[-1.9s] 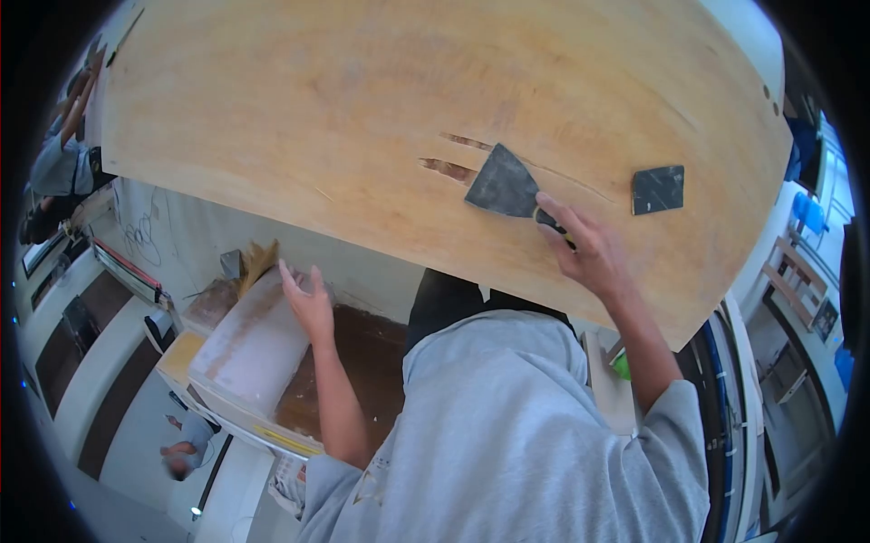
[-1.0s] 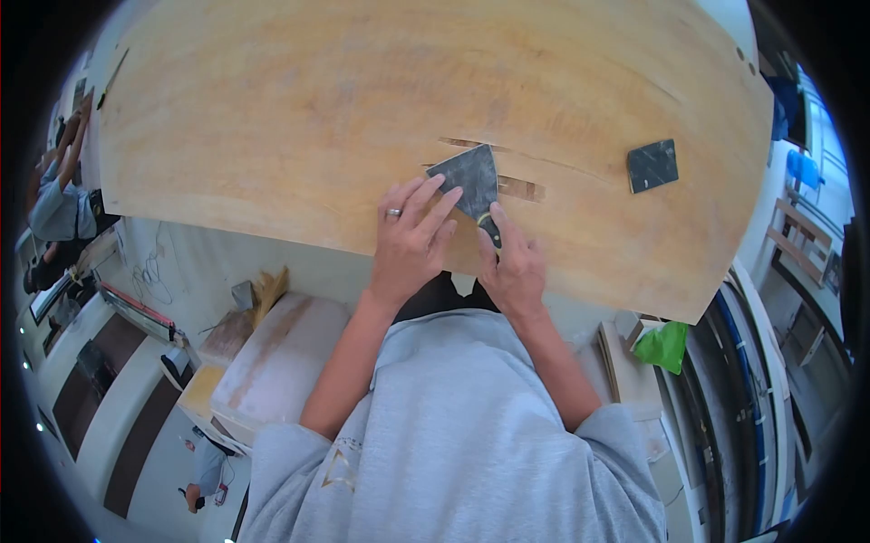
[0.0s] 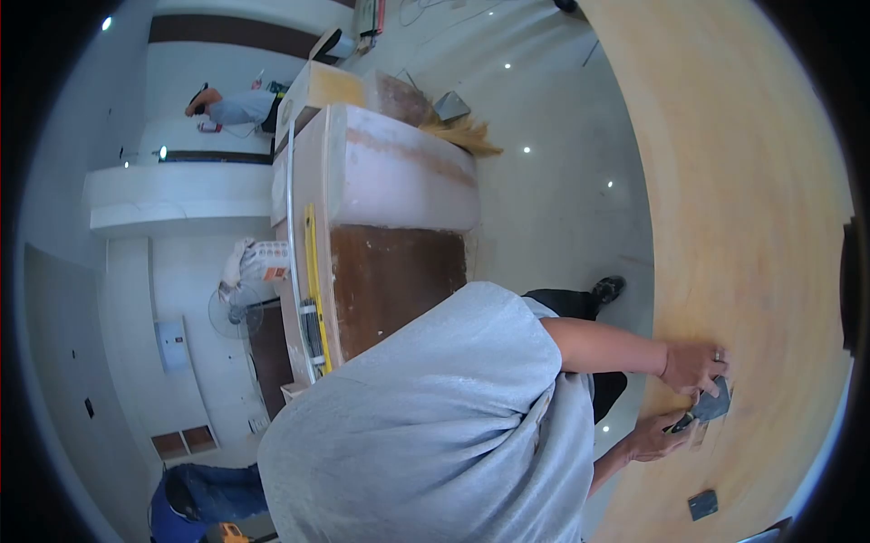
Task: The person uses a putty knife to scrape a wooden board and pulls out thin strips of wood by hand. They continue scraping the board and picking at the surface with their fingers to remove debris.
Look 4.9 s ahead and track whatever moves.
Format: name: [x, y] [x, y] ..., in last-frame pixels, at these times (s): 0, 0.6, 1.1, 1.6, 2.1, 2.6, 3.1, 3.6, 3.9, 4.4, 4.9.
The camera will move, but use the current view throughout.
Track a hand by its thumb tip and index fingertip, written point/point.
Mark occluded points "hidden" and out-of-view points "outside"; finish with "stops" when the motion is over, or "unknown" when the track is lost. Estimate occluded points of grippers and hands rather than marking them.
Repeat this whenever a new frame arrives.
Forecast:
putty knife with black and yellow handle: [705, 406] [707, 417] [709, 427] [684, 435] [697, 436] [661, 491] [697, 483] [702, 478] [721, 433] [719, 448] [711, 462]
thin wood strip: hidden hidden hidden hidden [726, 420] [727, 431] [713, 442] [598, 281] hidden hidden hidden
small wood splinter: hidden hidden hidden hidden hidden hidden hidden hidden [734, 420] [734, 420] [737, 399]
left hand: [692, 404]/[710, 398] [702, 403]/[737, 375] [708, 390]/[738, 368] [727, 404]/[732, 403] [725, 403]/[730, 399] [724, 419]/[726, 419] [704, 443]/[706, 437] [575, 296]/[571, 287] [616, 319]/[625, 301] [730, 392]/[751, 399] [737, 380]/[736, 376]
right hand: [685, 412]/[698, 417] [689, 428]/[702, 429] [685, 445]/[696, 442] [661, 448]/[671, 457] [679, 437]/[685, 451] [639, 500]/[644, 504] [675, 499]/[688, 495] [684, 493]/[700, 486] [706, 453]/[721, 445] [701, 465]/[717, 461] [694, 478]/[708, 474]

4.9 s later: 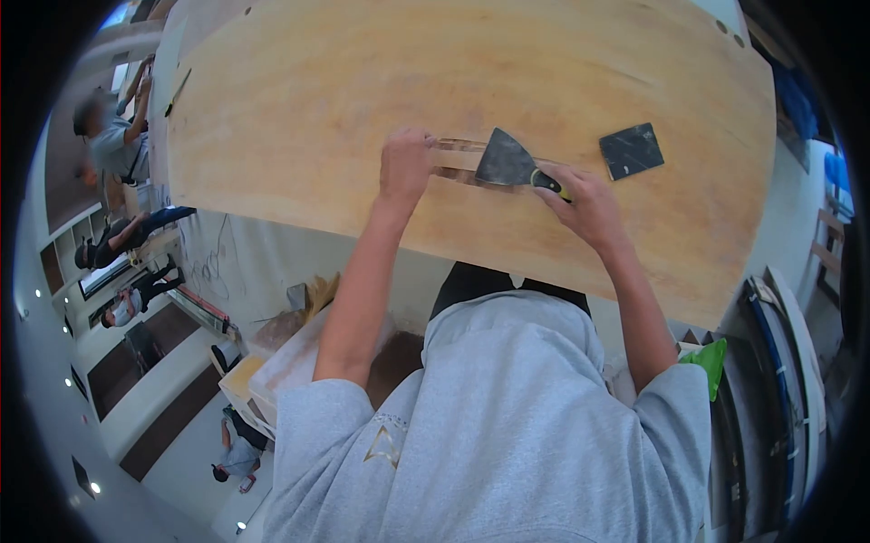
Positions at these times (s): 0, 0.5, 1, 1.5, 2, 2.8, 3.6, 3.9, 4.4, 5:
putty knife with black and yellow handle: [517, 167] [487, 165] [489, 156] [409, 216] [489, 214] [483, 232] [494, 221] [495, 219] [480, 211] [466, 200]
small wood splinter: [438, 144] [412, 146] [312, 295] hidden hidden hidden hidden hidden hidden hidden
left hand: [430, 140]/[429, 141] [401, 149]/[399, 150] [311, 299]/[310, 298] [321, 258]/[304, 239] [353, 255]/[344, 233] [335, 235]/[331, 236] [365, 233]/[363, 232] [381, 245]/[378, 244] [416, 255]/[415, 250] [360, 250]/[360, 245]
right hand: [539, 189]/[540, 166] [509, 184]/[508, 160] [510, 181]/[506, 157] [435, 237]/[432, 213] [490, 247]/[491, 224] [495, 260]/[503, 237] [513, 247]/[516, 222] [514, 249]/[516, 226] [486, 243]/[499, 219] [476, 229]/[497, 219]

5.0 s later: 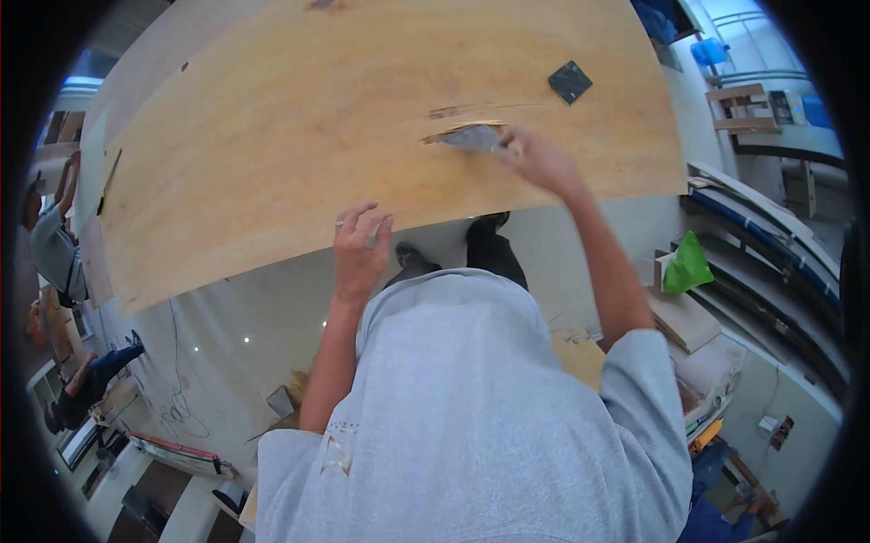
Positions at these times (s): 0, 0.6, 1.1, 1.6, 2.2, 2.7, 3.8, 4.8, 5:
putty knife with black and yellow handle: [476, 138] [461, 143] [482, 150] [499, 111] [526, 168] [575, 134] [495, 149] [578, 123] [578, 125]
left hand: [387, 222]/[386, 216] [396, 226]/[395, 219] [392, 249]/[389, 242] [446, 228]/[446, 219] [490, 125]/[498, 105] [490, 119]/[488, 120] [395, 290]/[380, 284] [477, 119]/[480, 111] [472, 119]/[478, 112]
right hand: [496, 156]/[506, 148] [475, 155]/[482, 138] [489, 183]/[499, 169] [510, 125]/[517, 123] [545, 187]/[546, 170] [590, 161]/[592, 144] [525, 162]/[514, 145] [593, 147]/[598, 134] [593, 148]/[598, 139]

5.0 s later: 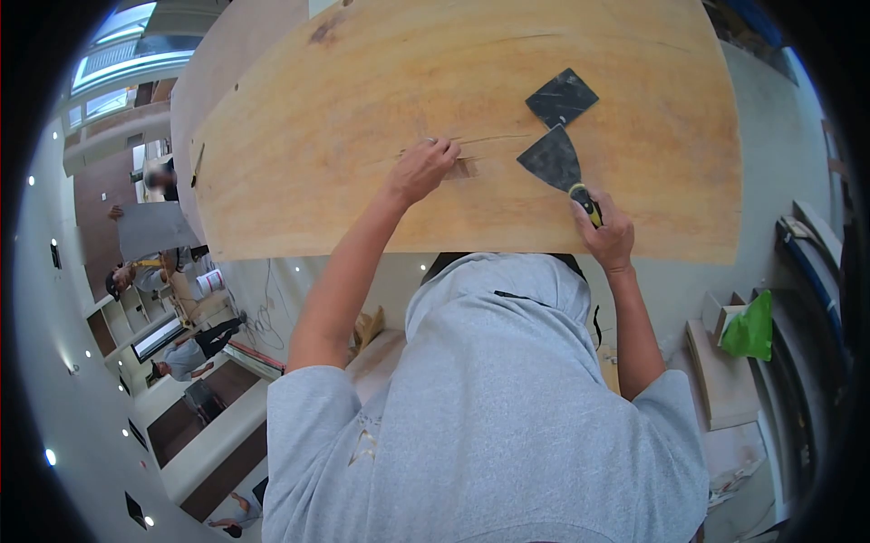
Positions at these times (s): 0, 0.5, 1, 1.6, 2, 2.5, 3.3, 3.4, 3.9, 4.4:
putty knife with black and yellow handle: [560, 171] [562, 169] [562, 168] [457, 177] [431, 177] [423, 170] [477, 171] [489, 169] [500, 178] [454, 182]
short wood sliver: [459, 141] [468, 144] [534, 228] [375, 312] hidden hidden hidden hidden hidden hidden
long wood veneer strip: hidden hidden hidden [424, 166] [424, 166] [401, 166] [402, 177] [365, 186] [308, 221] [345, 336]
left hand: [441, 162]/[449, 153] [458, 162]/[452, 160] [502, 226]/[496, 222] [376, 309]/[371, 307] [390, 210]/[386, 191] [422, 177]/[424, 163] [388, 173]/[388, 174] [358, 187]/[363, 190] [298, 219]/[309, 221] [334, 331]/[327, 328]
right hand: [575, 203]/[586, 191] [575, 204]/[586, 193] [576, 202]/[588, 193] [482, 198]/[482, 173] [453, 195]/[453, 174] [451, 177]/[447, 160] [503, 180]/[506, 159] [515, 183]/[518, 162] [526, 197]/[529, 178] [476, 197]/[477, 177]

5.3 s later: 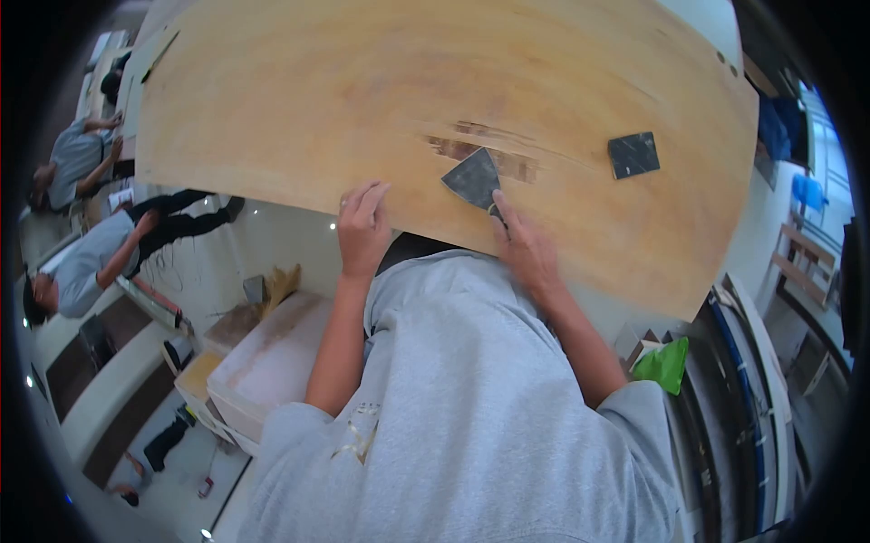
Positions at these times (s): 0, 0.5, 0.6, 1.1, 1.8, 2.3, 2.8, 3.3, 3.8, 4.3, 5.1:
putty knife with black and yellow handle: [480, 187] [481, 223] [489, 228] [483, 192] [462, 173] [471, 171] [465, 171] [459, 172] [489, 210] [494, 214] [486, 193]
wood veneer scraps: hidden hidden hidden hidden hidden hidden [453, 138] [491, 135] [435, 132] [235, 184] [315, 242]
left hand: [379, 202]/[386, 185] [463, 188]/[470, 147] [462, 193]/[472, 160] [414, 156]/[419, 133] [417, 161]/[418, 123] unknown
right hand: [493, 226]/[499, 194] [476, 255]/[493, 230] [482, 260]/[502, 238] [473, 228]/[492, 206] [459, 208]/[474, 184] [486, 207]/[490, 181] [475, 210]/[479, 182] [481, 204]/[478, 181] [496, 247]/[506, 227] [493, 252]/[507, 235] [475, 229]/[494, 214]

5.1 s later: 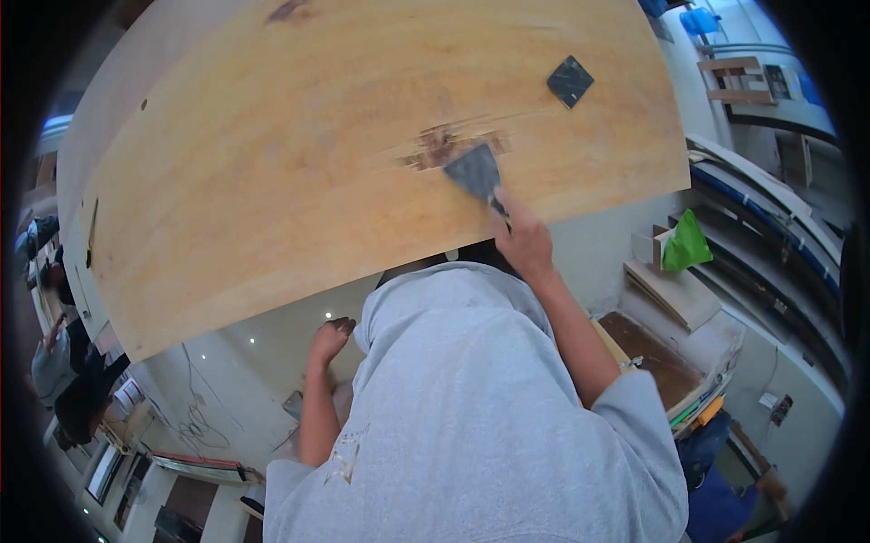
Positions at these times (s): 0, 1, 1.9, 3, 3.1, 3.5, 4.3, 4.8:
putty knife with black and yellow handle: [480, 179] [459, 162] [496, 158] [574, 143] [577, 138] [573, 133] [579, 124] [545, 162]
wood veneer scraps: [340, 323] [366, 277] [396, 215] [468, 128] [467, 129] [481, 129] hidden hidden
left hand: [352, 324]/[348, 320] [370, 281]/[365, 276] [403, 217]/[401, 204] [450, 128]/[458, 120] [448, 127]/[456, 119] [487, 141]/[468, 128] [401, 306]/[389, 303] [473, 403]/[463, 412]
right hand: [490, 215]/[497, 193] [476, 201]/[482, 178] [503, 179]/[508, 165] [594, 172]/[591, 155] [597, 165]/[593, 148] [594, 158]/[588, 142] [598, 153]/[590, 137] [572, 173]/[556, 158]

